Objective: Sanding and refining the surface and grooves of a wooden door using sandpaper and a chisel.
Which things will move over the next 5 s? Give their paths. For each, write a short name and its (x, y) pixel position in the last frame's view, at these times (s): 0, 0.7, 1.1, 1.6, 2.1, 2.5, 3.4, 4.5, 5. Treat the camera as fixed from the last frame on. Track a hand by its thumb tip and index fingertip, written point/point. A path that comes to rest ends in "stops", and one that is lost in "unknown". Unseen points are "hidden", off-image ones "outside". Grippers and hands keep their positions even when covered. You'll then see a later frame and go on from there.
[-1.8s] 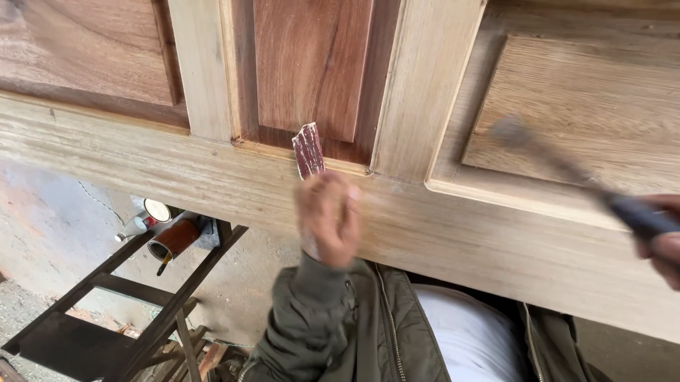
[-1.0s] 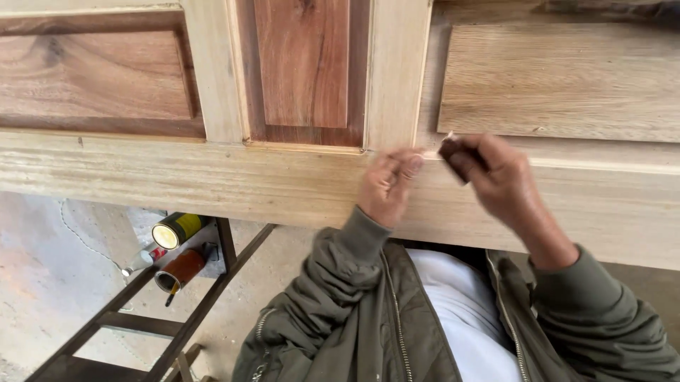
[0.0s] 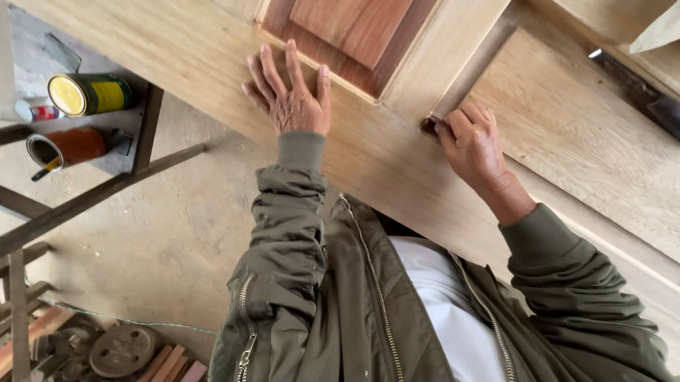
folded maroon sandpaper: (430, 124) (444, 128) (500, 135) (462, 128) (433, 122) (433, 124) (434, 129) (434, 127) (497, 117)
right hand: (440, 121)/(457, 137) (451, 128)/(462, 142) (498, 141)/(499, 140) (465, 137)/(469, 115) (446, 121)/(460, 135) (439, 122)/(455, 130) (433, 129)/(451, 143) (436, 126)/(455, 137) (493, 108)/(499, 128)

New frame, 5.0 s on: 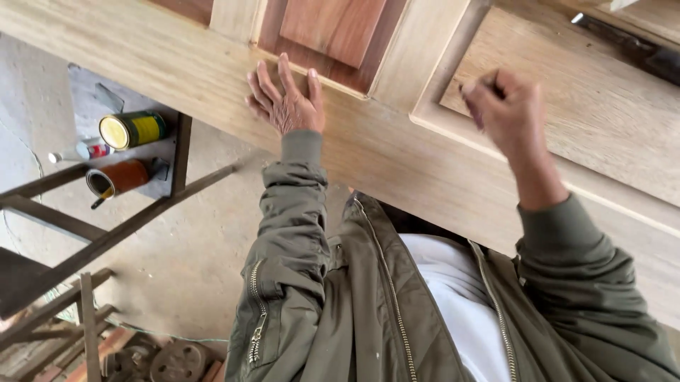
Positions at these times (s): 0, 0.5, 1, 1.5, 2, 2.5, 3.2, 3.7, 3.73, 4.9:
folded maroon sandpaper: (467, 94) (479, 165) (446, 115) (474, 2) (464, 17) (453, 31) (471, 3) outside outside (454, 65)
left hand: (311, 75)/(281, 57) (417, 190)/(437, 156) (421, 18)/outside outside outside stops
right hand: (463, 87)/(471, 104) (485, 148)/(480, 141) (442, 113)/(447, 112) (462, 9)/(464, 14) (457, 22)/(458, 21) (449, 36)/(451, 32) (467, 14)/(466, 9) outside (467, 8)/(467, 3) (448, 74)/(453, 72)

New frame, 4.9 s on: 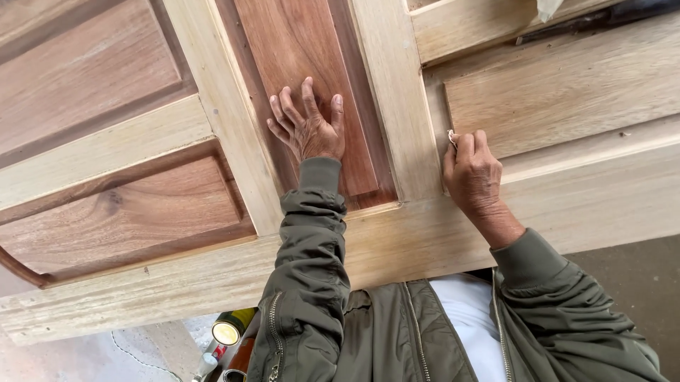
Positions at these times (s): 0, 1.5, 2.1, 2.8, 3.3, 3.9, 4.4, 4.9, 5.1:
folded maroon sandpaper: (453, 139) (442, 118) (451, 152) hidden hidden hidden (445, 168) (449, 180) (455, 183)
left hand: (339, 100)/(308, 82) (338, 101)/(307, 83) (340, 102)/(308, 84) (424, 183)/(378, 148) (425, 180)/(379, 145) stops
right hand: (452, 147)/(456, 145) (444, 122)/(443, 126) (453, 153)/(449, 156) (447, 97)/(446, 106) (447, 92)/(446, 99) (450, 139)/(454, 139) (451, 171)/(452, 168) (454, 175)/(456, 177) (458, 176)/(461, 178)

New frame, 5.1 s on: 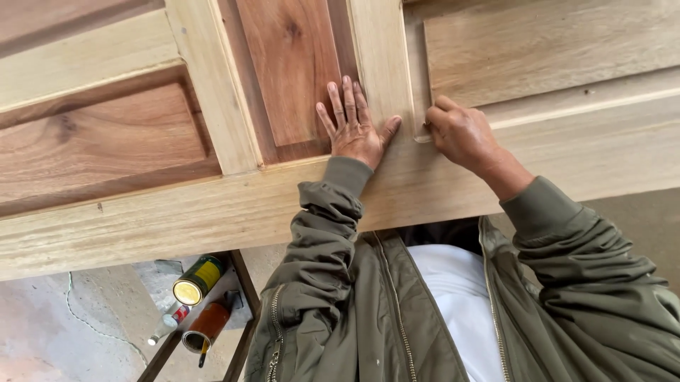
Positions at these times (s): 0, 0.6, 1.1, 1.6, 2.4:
folded maroon sandpaper: (427, 126) (417, 57) (424, 87) (432, 118) (475, 117)
left hand: (399, 119)/(356, 82) (401, 119)/(357, 82) (400, 120)/(357, 83) (401, 119)/(357, 82) (465, 165)/(443, 159)
right hand: (431, 119)/(434, 122) (424, 62)/(425, 66) (435, 113)/(435, 121) (442, 119)/(445, 127) (481, 117)/(477, 116)

